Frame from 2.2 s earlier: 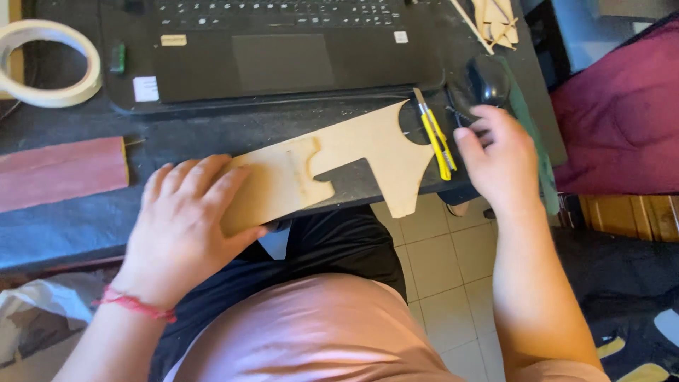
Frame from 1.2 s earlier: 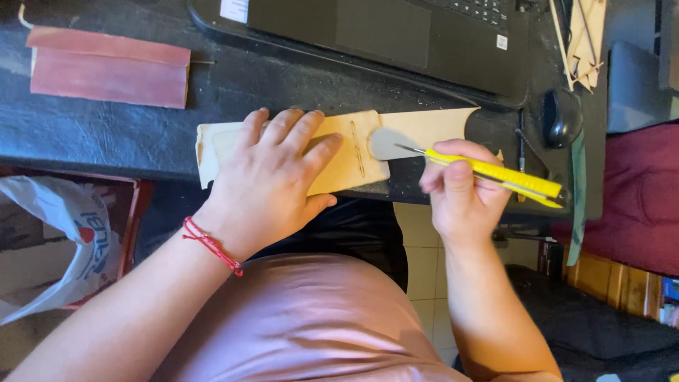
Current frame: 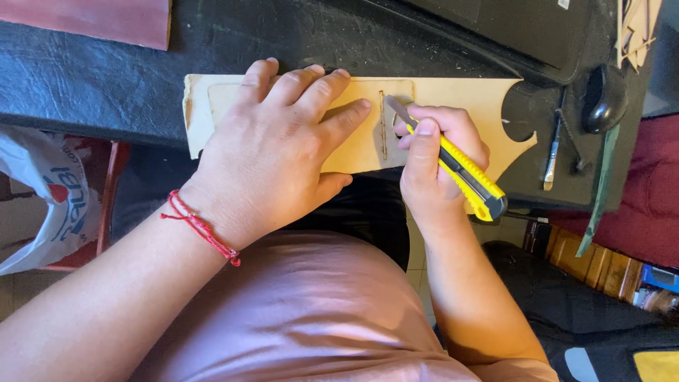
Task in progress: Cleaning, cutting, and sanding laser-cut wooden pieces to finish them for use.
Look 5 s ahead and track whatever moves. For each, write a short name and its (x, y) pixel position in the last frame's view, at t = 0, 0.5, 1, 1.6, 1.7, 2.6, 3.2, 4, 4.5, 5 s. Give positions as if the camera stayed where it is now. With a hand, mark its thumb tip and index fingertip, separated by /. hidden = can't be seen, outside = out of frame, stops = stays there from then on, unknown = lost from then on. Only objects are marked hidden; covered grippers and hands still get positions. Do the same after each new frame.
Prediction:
yellow utility knife: (452, 163) (452, 186) (452, 170) (448, 182) (447, 184) (449, 187) (445, 192) (445, 198) (448, 208) (449, 217)
right hand: (427, 120)/(413, 112) (431, 142)/(416, 132) (427, 128)/(415, 118) (426, 141)/(414, 129) (428, 140)/(414, 130) (429, 147)/(418, 134) (425, 153)/(414, 139) (429, 161)/(417, 148) (430, 166)/(418, 155) (431, 176)/(419, 165)

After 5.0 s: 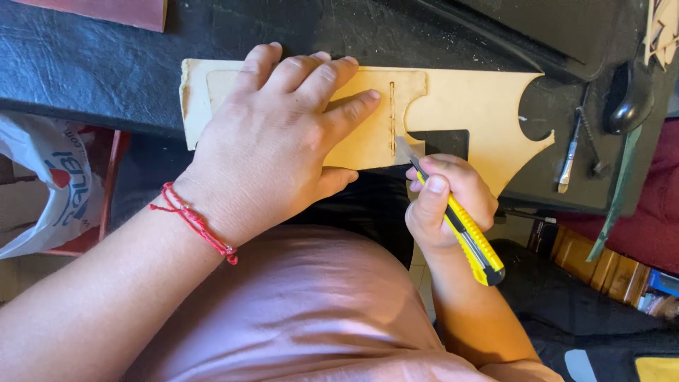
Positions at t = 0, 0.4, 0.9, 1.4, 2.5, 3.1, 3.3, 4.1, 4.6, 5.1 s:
yellow utility knife: (457, 220) (458, 229) (457, 232) (476, 239) (491, 296) (506, 290) (523, 221) (470, 123) (464, 127) (461, 132)
engraved wooden plaque with slot and notch: (319, 121) (320, 120) (320, 121) (320, 120) (367, 166) (367, 166) (334, 134) (326, 130) stops
left hand: (354, 182)/(373, 95) (354, 184)/(372, 95) (355, 182)/(373, 96) (353, 183)/(374, 95) (410, 281)/(393, 288) (373, 197)/(362, 195) (357, 182)/(361, 88) (357, 176)/(359, 81) stops
right hand: (441, 177)/(428, 163) (441, 189)/(429, 175) (441, 194)/(428, 178) (461, 206)/(450, 190) (468, 296)/(479, 264) (549, 295)/(495, 267) (545, 233)/(529, 214) (442, 99)/(429, 88) (440, 103)/(429, 89) (436, 107)/(428, 91)

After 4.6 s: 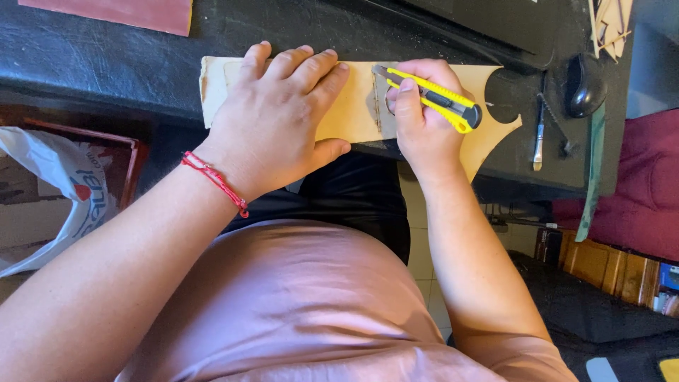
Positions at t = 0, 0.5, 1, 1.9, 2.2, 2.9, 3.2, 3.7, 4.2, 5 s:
yellow utility knife: (430, 97) (428, 99) (421, 113) (420, 135) (420, 144) (423, 171) (420, 177) (442, 185) (468, 121) (460, 128)
engraved wooden plaque with slot and notch: (318, 104) (318, 104) (317, 103) (317, 102) (316, 103) (316, 103) (316, 103) (316, 102) (318, 101) (34, 122)
left hand: (348, 149)/(344, 68) (349, 148)/(343, 67) (349, 146)/(342, 65) (349, 146)/(342, 65) (348, 147)/(341, 65) (348, 146)/(342, 65) (349, 146)/(342, 64) (347, 147)/(341, 63) (331, 155)/(334, 71) (85, 207)/outside
right hand: (407, 77)/(399, 69) (404, 79)/(398, 71) (399, 92)/(396, 80) (401, 116)/(398, 102) (402, 124)/(399, 110) (404, 150)/(403, 134) (404, 155)/(403, 141) (428, 166)/(432, 145) (487, 119)/(472, 101) (315, 217)/(324, 157)

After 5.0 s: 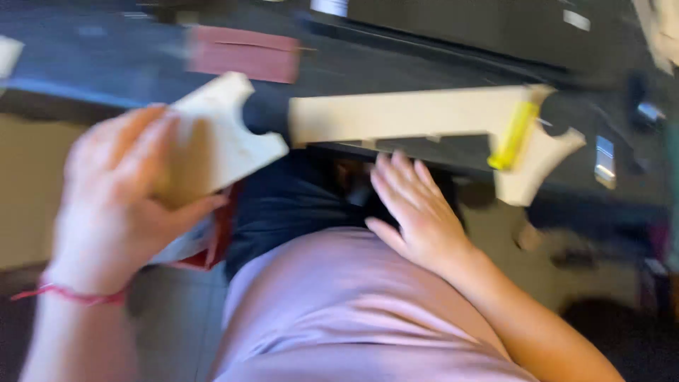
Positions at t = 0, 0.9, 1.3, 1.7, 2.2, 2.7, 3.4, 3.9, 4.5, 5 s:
engraved wooden plaque with slot and notch: (207, 140) (101, 270) (116, 280) (111, 271) (121, 245) (109, 251) (178, 234) (174, 209) (103, 213) outside
left hand: (220, 198)/(172, 120) (135, 251)/(102, 208) (61, 219)/(94, 230) (62, 214)/(103, 235) (97, 220)/(106, 235) (61, 234)/(88, 235) (103, 181)/(95, 169) (33, 208)/(36, 212) (23, 219)/(135, 198) outside
right hand: (372, 219)/(380, 168) (111, 245)/(143, 275) (116, 237)/(132, 254) (111, 220)/(115, 247) (130, 218)/(142, 240) (147, 226)/(130, 216) (188, 145)/(176, 159) (191, 134)/(171, 128) (154, 299)/(134, 311) (195, 168)/(146, 163)

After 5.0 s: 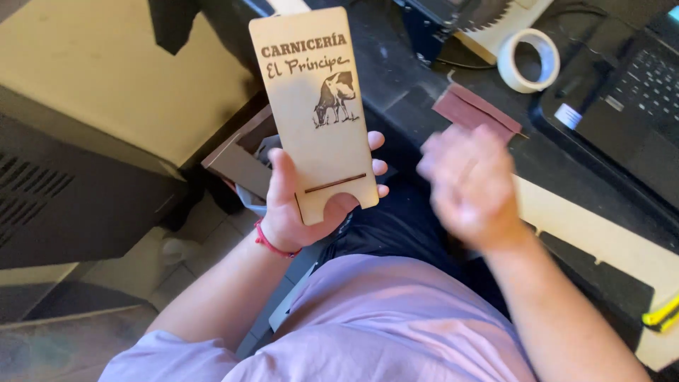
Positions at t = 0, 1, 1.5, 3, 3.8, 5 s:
engraved wooden plaque with slot and notch: (315, 115) (296, 109) (319, 113) (351, 110) (361, 137) (194, 161)
folded reddish sandpaper: (476, 114) (434, 175) (464, 174) (522, 188) (504, 138) (272, 133)
left hand: (284, 153)/(350, 120) (305, 131)/(305, 97) (351, 148)/(337, 112) (368, 144)/(354, 105) (376, 152)/(371, 120) (236, 155)/(209, 126)
right hand: (435, 183)/(418, 163) (442, 185)/(408, 174) (455, 175)/(460, 162) (521, 195)/(504, 177) (467, 178)/(441, 163) (265, 137)/(247, 120)

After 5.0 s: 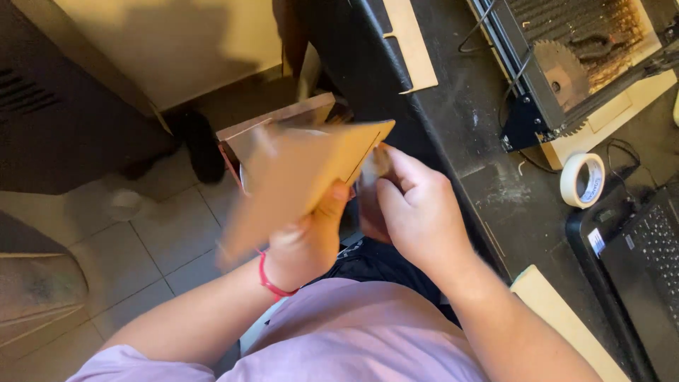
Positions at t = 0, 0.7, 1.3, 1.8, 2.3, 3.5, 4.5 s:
engraved wooden plaque with slot and notch: (297, 186) (319, 113) (286, 99) (387, 272) (361, 158) (373, 197) (365, 221)
folded reddish sandpaper: (373, 175) (449, 181) (407, 206) (436, 154) (448, 163) (440, 142) (414, 158)
left hand: (346, 196)/(331, 156) (336, 138)/(340, 107) (328, 148)/(322, 115) (394, 247)/(405, 214) (393, 195)/(404, 167) (359, 218)/(391, 185) (348, 228)/(363, 213)
right hand: (386, 190)/(373, 164) (448, 209)/(419, 186) (416, 227)/(387, 204) (445, 172)/(437, 153) (450, 183)/(457, 150) (437, 174)/(415, 153) (425, 172)/(420, 148)

